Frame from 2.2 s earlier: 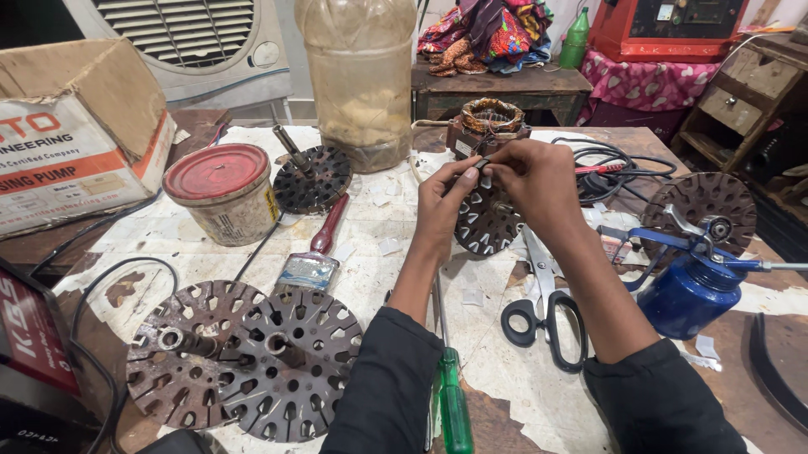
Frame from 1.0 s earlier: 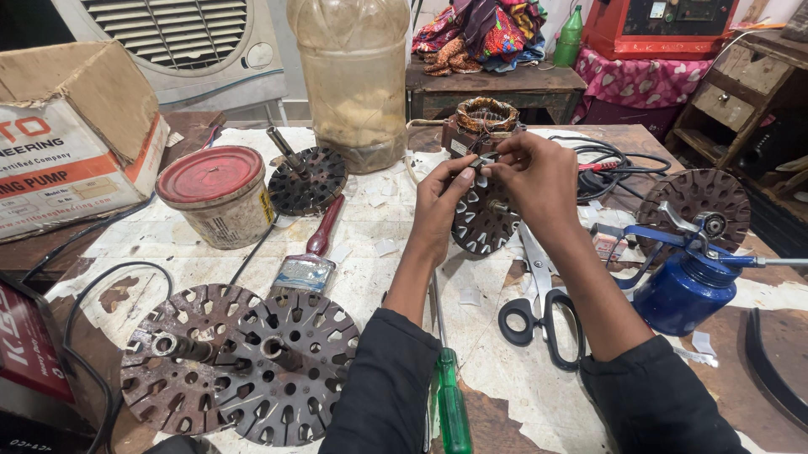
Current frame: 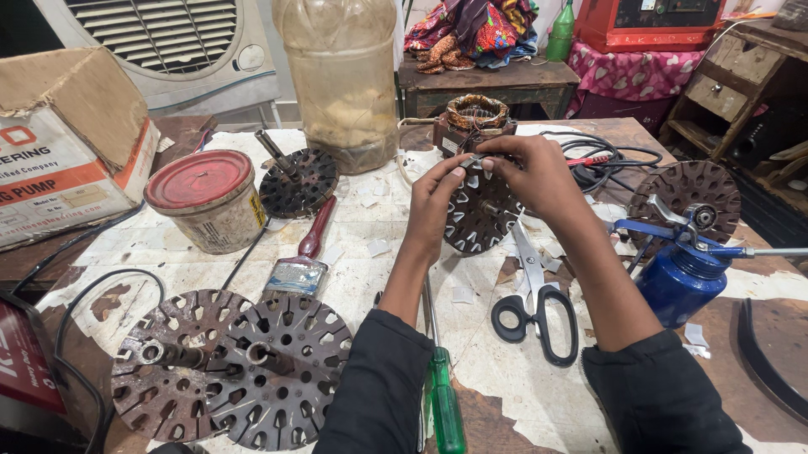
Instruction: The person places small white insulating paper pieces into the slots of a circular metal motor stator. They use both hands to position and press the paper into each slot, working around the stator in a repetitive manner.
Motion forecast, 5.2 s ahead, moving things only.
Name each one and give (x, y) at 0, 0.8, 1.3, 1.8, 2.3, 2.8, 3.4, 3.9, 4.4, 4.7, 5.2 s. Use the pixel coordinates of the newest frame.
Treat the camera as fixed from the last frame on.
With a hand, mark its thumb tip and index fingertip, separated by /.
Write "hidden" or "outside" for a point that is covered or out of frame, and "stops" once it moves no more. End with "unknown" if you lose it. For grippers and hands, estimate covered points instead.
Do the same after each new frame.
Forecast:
left hand: (460, 171)/(473, 158) (471, 168)/(464, 165) (468, 168)/(457, 162) (469, 167)/(458, 164) (440, 162)/(457, 160) (439, 168)/(447, 168) (449, 166)/(459, 170) (451, 170)/(459, 174) (448, 169)/(452, 180) (443, 169)/(445, 183) (445, 167)/(452, 173)
right hand: (483, 164)/(481, 147) (474, 172)/(478, 154) (479, 170)/(468, 153) (477, 173)/(467, 152) (475, 170)/(463, 152) (461, 169)/(446, 150) (474, 163)/(457, 152) (477, 170)/(456, 155) (470, 168)/(451, 157) (467, 171)/(447, 157) (473, 174)/(452, 156)

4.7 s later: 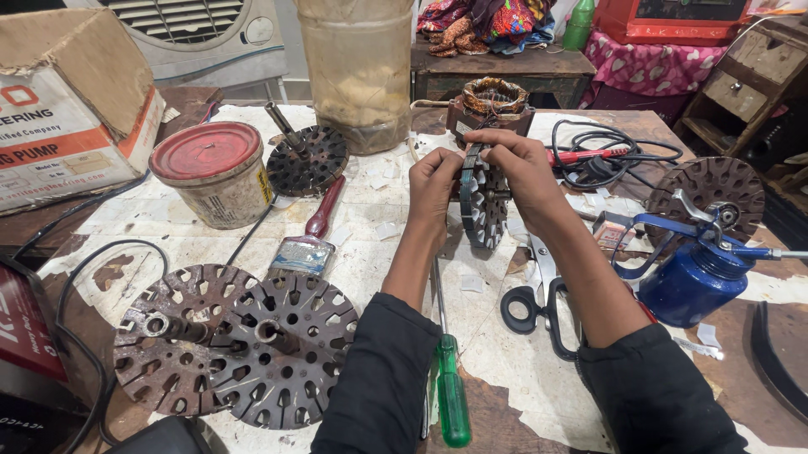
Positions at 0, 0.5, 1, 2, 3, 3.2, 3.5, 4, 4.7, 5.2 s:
left hand: (461, 152)/(463, 167) (463, 150)/(470, 157) (476, 156)/(473, 147) (469, 153)/(459, 150) (455, 146)/(453, 160) (453, 146)/(453, 161) (447, 146)/(455, 166) (443, 147)/(460, 156) (415, 143)/(446, 145) (370, 161)/(423, 144)
right hand: (487, 154)/(466, 139) (492, 158)/(472, 138) (488, 160)/(489, 128) (476, 168)/(474, 133) (475, 167)/(473, 134) (478, 169)/(475, 136) (483, 164)/(489, 129) (544, 189)/(555, 173) (535, 208)/(549, 200) (538, 202)/(536, 193)

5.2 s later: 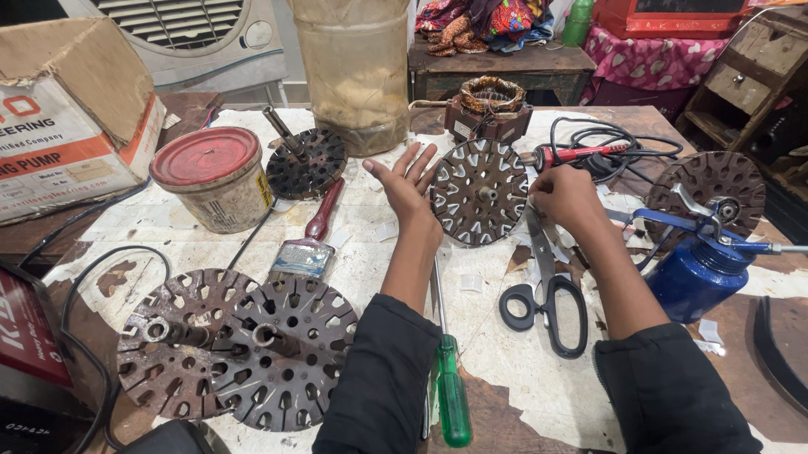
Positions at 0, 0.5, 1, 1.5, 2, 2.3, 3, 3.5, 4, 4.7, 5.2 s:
left hand: (367, 163)/(420, 145) (433, 153)/(458, 164) (437, 149)/(458, 163) (443, 152)/(471, 166) (449, 153)/(474, 163) stops
right hand: (537, 200)/(535, 191) (510, 181)/(456, 145) (523, 179)/(533, 175) (465, 225)/(452, 222) (515, 105)/(515, 147) (540, 65)/(542, 141) (583, 104)/(548, 183) (584, 105)/(542, 156) (537, 174)/(513, 152) (545, 189)/(528, 180) (534, 202)/(525, 200)

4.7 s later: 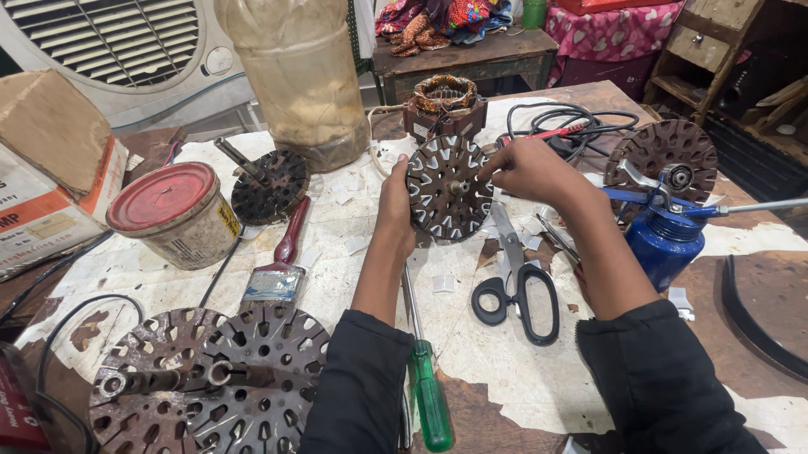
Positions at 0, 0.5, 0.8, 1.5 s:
left hand: (402, 158)/(431, 162) (402, 157)/(430, 164) (402, 158)/(430, 164) (381, 158)/(407, 165)
right hand: (498, 183)/(482, 175) (490, 196)/(483, 195) (492, 195)/(483, 195) (517, 201)/(519, 195)

